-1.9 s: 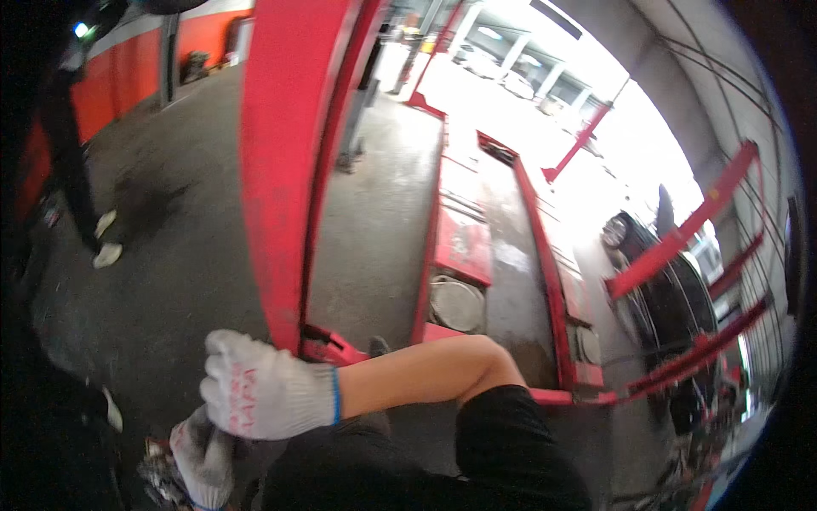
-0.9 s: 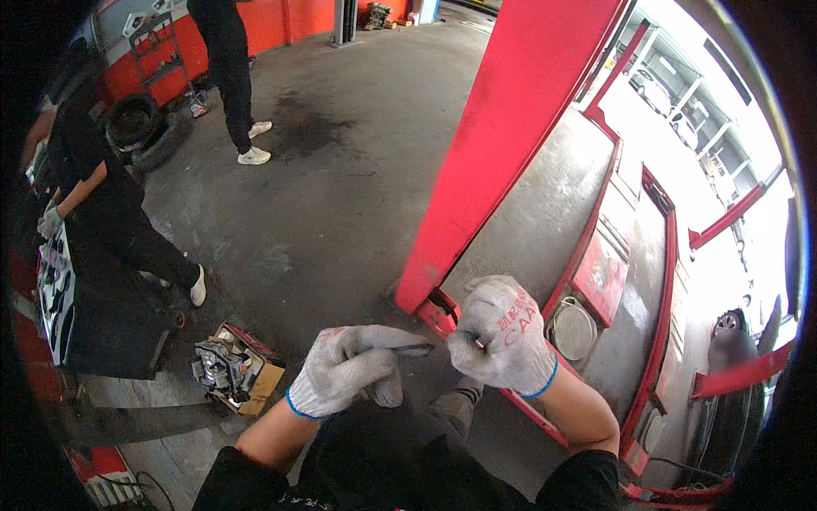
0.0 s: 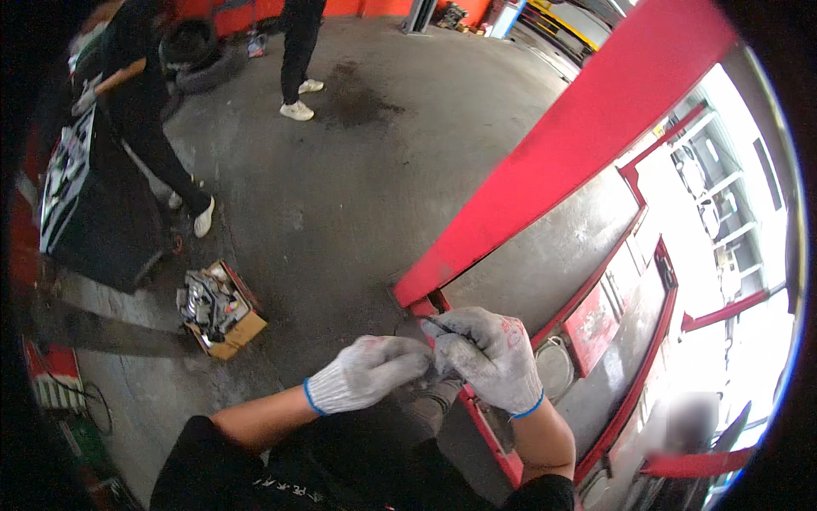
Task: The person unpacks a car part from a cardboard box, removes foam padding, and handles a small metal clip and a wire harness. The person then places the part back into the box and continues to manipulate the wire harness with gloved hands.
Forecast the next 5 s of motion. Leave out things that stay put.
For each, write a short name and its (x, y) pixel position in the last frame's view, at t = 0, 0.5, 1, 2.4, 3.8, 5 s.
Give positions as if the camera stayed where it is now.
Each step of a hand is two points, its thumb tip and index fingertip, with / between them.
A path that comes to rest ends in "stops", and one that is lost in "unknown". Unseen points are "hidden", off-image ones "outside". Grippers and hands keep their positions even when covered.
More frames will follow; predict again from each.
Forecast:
thin black rubber gasket: (428, 347) (422, 317) (412, 300) (404, 290) (356, 279) (404, 305)
left hand: (416, 368)/(422, 360) (415, 297)/(431, 299) (391, 259)/(412, 267) (420, 308)/(421, 299) (389, 290)/(397, 287) (384, 290)/(397, 288)
right hand: (444, 344)/(436, 328) (437, 355)/(435, 333) (428, 345)/(425, 325) (436, 321)/(428, 319) (416, 307)/(400, 306) (434, 321)/(419, 299)

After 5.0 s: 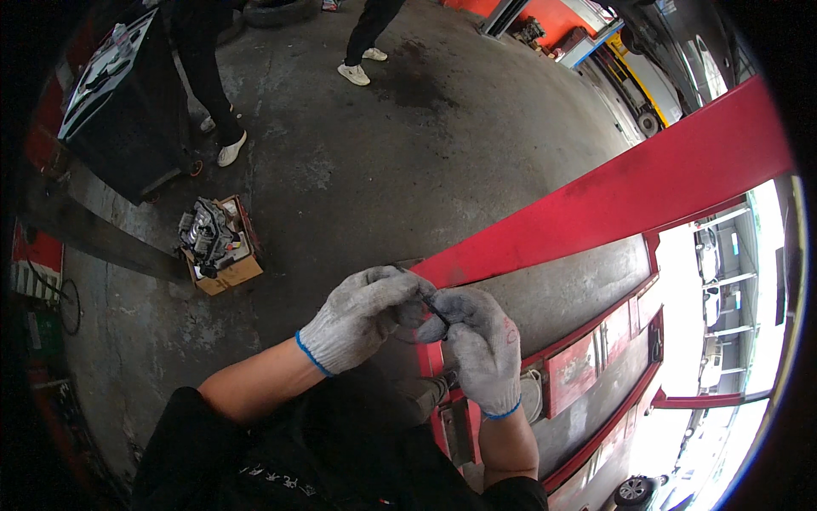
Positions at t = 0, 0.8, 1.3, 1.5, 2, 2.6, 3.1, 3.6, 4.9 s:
thin black rubber gasket: (424, 301) (408, 276) (391, 265) (399, 266) (399, 262) (430, 292) (425, 282) (432, 289) (415, 279)
left hand: (409, 279)/(420, 281) (421, 290)/(427, 288) (416, 289)/(420, 285) (422, 285)/(426, 284) (415, 278)/(423, 282) (405, 261)/(414, 265) (397, 260)/(417, 262) (425, 284)/(432, 285) (430, 309)/(430, 311)
right hand: (450, 327)/(442, 300) (437, 314)/(428, 308) (434, 307)/(421, 301) (440, 309)/(427, 305) (439, 307)/(424, 296) (444, 322)/(425, 293) (448, 321)/(436, 298) (451, 326)/(445, 310) (444, 326)/(437, 319)

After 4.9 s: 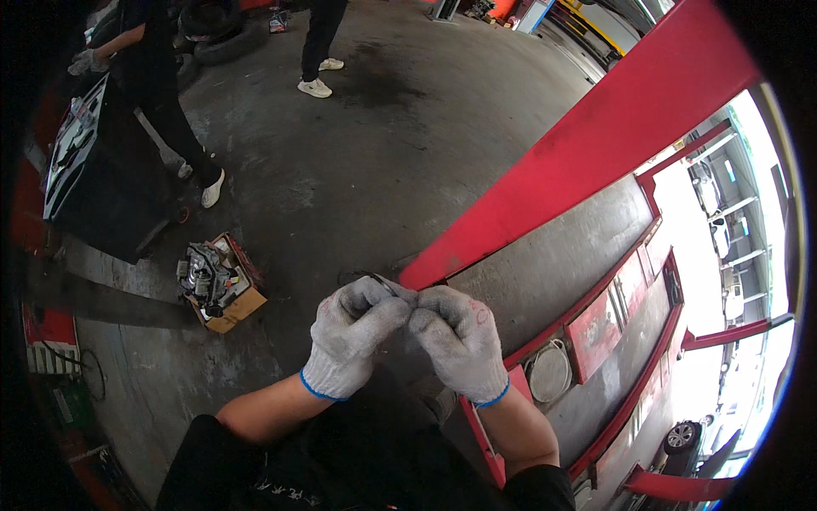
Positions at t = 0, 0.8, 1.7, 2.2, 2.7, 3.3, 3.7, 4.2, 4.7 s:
thin black rubber gasket: (379, 281) (384, 272) (402, 292) (417, 301) (405, 295) (382, 291) (408, 314) (400, 313) (378, 306)
left hand: (399, 308)/(403, 309) (396, 291)/(406, 291) (377, 276)/(396, 275) (380, 276)/(404, 280) (383, 287)/(412, 286) (394, 311)/(412, 303) (373, 304)/(403, 301) (370, 300)/(403, 301) (396, 326)/(403, 304)
right hand: (418, 322)/(410, 316) (422, 316)/(412, 307) (421, 333)/(417, 293) (427, 330)/(430, 295) (425, 329)/(428, 294) (414, 339)/(429, 317) (442, 325)/(455, 311) (430, 340)/(433, 312) (413, 341)/(427, 317)

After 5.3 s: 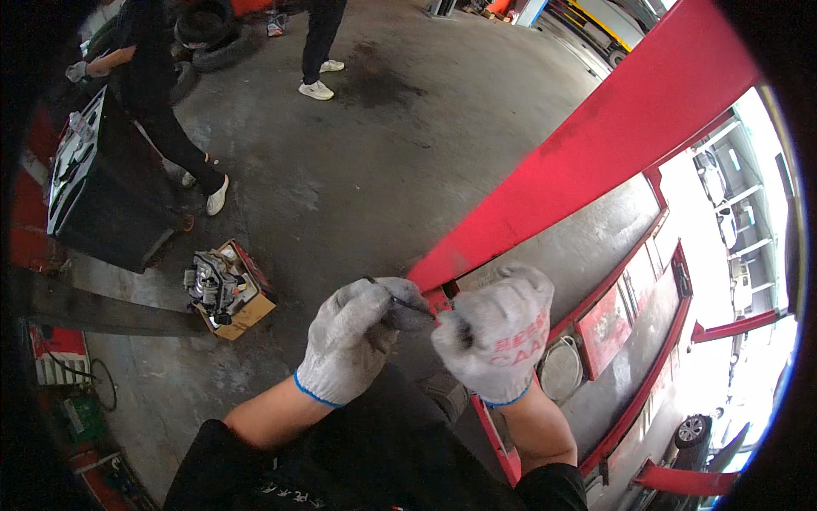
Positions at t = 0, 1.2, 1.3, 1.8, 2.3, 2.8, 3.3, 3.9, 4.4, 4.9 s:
thin black rubber gasket: (402, 303) hidden hidden (518, 325) (508, 300) (486, 282) (485, 327) (464, 298) (471, 292) (477, 325)
left hand: (371, 287)/(407, 292) (558, 262)/(554, 268) (568, 263)/(565, 269) (543, 271)/(541, 282) (515, 269)/(517, 279) (504, 301)/(509, 302) (483, 294)/(490, 301) (436, 251)/(451, 246) (414, 241)/(449, 244) (450, 291)/(473, 290)
right hand: (448, 318)/(459, 308) (548, 278)/(541, 253) (558, 280)/(551, 255) (529, 304)/(520, 293) (507, 338)/(490, 314) (500, 320)/(482, 316) (485, 351)/(461, 336) (480, 349)/(461, 338) (493, 362)/(472, 346) (485, 361)/(474, 345)

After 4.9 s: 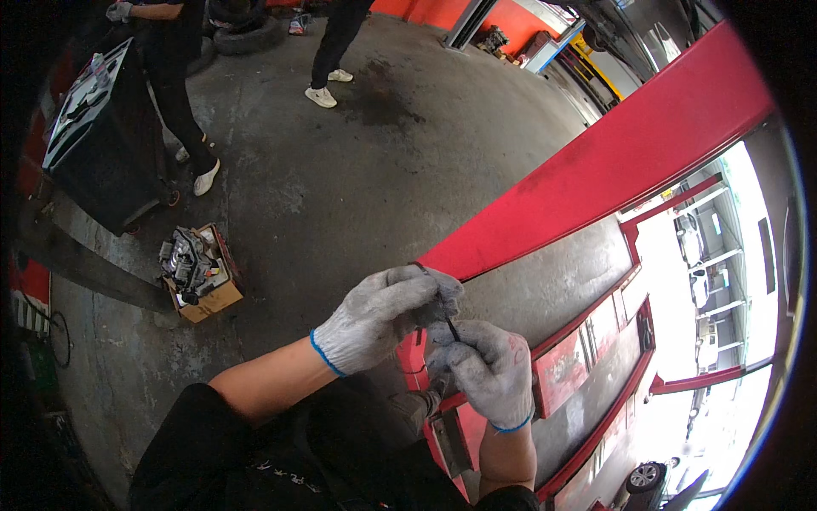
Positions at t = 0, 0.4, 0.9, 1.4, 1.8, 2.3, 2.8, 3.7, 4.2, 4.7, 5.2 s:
thin black rubber gasket: (446, 317) (444, 311) (436, 313) (424, 315) (422, 331) (411, 316) (401, 310) (299, 235) (267, 199) (293, 161) (238, 239)
left hand: (427, 281)/(445, 287) (431, 307)/(426, 314) (415, 320)/(417, 314) (416, 336)/(413, 324) (415, 339)/(406, 336) (395, 324)/(397, 325) (362, 298)/(374, 298) (284, 230)/(285, 236) (275, 183)/(268, 184) (162, 206)/(171, 210) (252, 228)/(225, 227)
right hand: (449, 352)/(440, 337) (458, 346)/(448, 327) (456, 340)/(450, 316) (429, 352)/(433, 311) (438, 355)/(433, 320) (415, 348)/(414, 306) (409, 329)/(402, 291) (303, 245)/(285, 216) (285, 163)/(268, 157) (308, 130)/(300, 128) (233, 207)/(228, 216)

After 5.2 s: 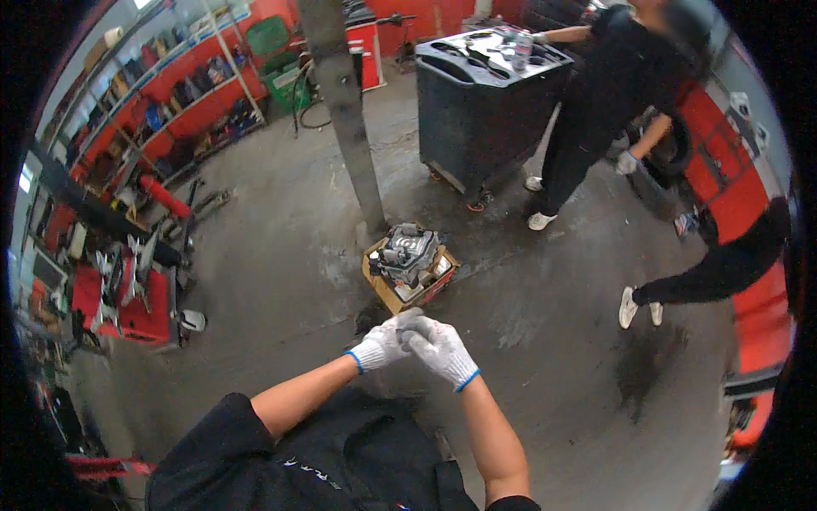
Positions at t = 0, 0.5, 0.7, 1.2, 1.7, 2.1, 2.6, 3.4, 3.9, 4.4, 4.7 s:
thin black rubber gasket: (406, 335) (468, 296) (461, 263) (485, 46) (454, 53) (454, 53) hidden hidden hidden hidden hidden
left hand: (421, 346)/(420, 313) (400, 286)/(397, 285) (394, 261)/(397, 260) (403, 78)/(390, 50) (375, 352)/(363, 354) (372, 241)/(359, 243) (357, 263)/(353, 272) (387, 245)/(390, 249) (379, 244)/(384, 248) (381, 242)/(387, 248) (388, 243)/(392, 248)
right hand: (418, 334)/(412, 329) (478, 281)/(477, 281) (469, 236)/(467, 242) (492, 37)/(485, 40) (507, 72)/(514, 77) (502, 168)/(505, 173) (477, 290)/(478, 301) (454, 246)/(446, 249) (451, 254)/(452, 252) (437, 250)/(441, 249) (447, 246)/(438, 246)

